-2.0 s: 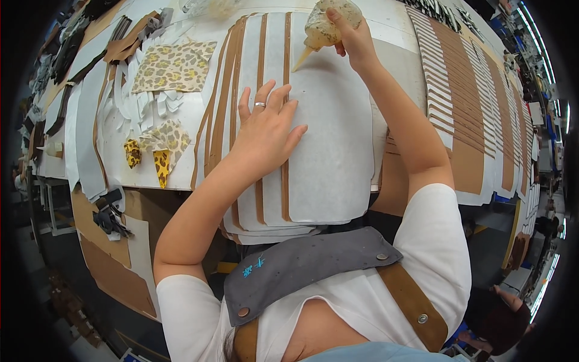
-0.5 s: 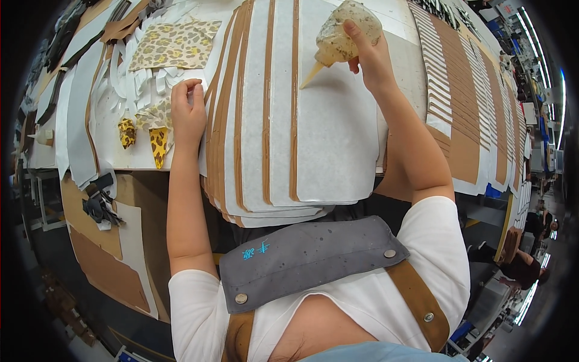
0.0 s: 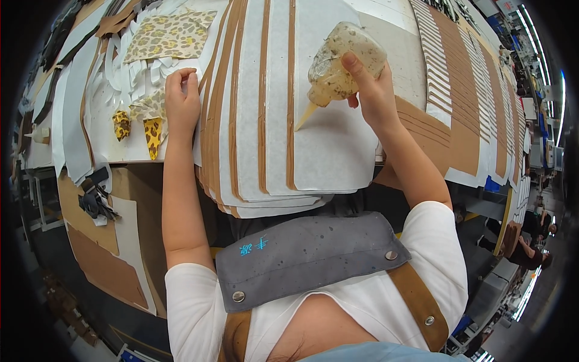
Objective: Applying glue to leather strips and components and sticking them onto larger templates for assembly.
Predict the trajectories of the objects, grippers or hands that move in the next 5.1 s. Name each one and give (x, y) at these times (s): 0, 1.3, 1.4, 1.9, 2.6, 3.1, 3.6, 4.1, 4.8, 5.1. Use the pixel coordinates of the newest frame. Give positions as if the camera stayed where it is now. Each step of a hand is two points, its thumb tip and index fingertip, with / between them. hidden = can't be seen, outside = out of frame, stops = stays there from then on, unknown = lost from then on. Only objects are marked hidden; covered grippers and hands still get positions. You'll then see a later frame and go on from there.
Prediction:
translucent glue squeeze bottle: (343, 65) (552, 179) (549, 210) (468, 149) (471, 150) (470, 140) (468, 140) (474, 153) stops
brown rectangular leather piece: (423, 148) (423, 148) (423, 148) (423, 148) (423, 148) (423, 148) (423, 148) (423, 148) (402, 156) (425, 159)
left hand: (191, 75)/(192, 71) (180, 73)/(183, 68) (177, 69)/(179, 64) (134, 76)/(137, 66) (136, 81)/(140, 68) (135, 90)/(140, 76) (128, 99)/(131, 83) (134, 109)/(139, 88) (266, 146)/(274, 123) (387, 176)/(399, 153)
right hand: (343, 53)/(346, 49) (551, 197)/(555, 171) (550, 212)/(556, 202) (454, 149)/(475, 134) (462, 140)/(477, 141) (458, 133)/(477, 128) (460, 129)/(483, 125) (411, 143)/(419, 134) (402, 142)/(403, 139) (447, 154)/(445, 151)

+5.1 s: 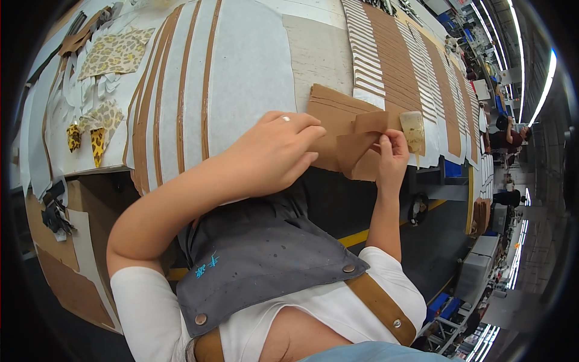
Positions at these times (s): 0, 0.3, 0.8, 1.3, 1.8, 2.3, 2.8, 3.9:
brown rectangular leather piece: (359, 143) (418, 149) (411, 48) (252, 46) (235, 68) (287, 81) (278, 69) (250, 74)
left hand: (308, 158)/(318, 134) (329, 159)/(334, 139) (304, 127)/(299, 109) (200, 86)/(216, 68) (195, 26)/(192, 37) (219, 117)/(215, 104) (288, 148)/(273, 115) (259, 111)/(246, 101)
right hand: (383, 134)/(381, 133) (454, 143)/(454, 141) (461, 25)/(455, 16) outside (283, 48)/(254, 57) (361, 64)/(358, 53) (292, 19)/(288, 14) (247, 29)/(242, 26)

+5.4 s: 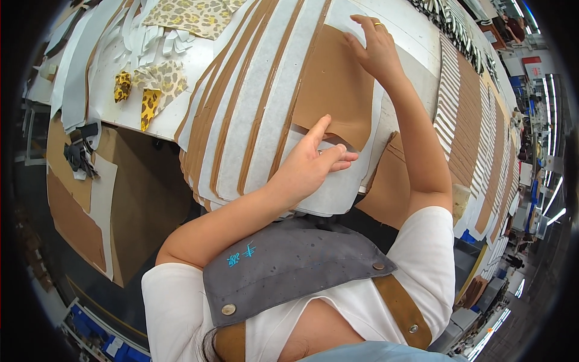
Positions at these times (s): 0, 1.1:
brown rectangular leather piece: (337, 88) (331, 73)
left hand: (340, 144)/(326, 122) (334, 165)/(339, 138)
right hand: (348, 36)/(352, 21) (326, 104)/(315, 99)

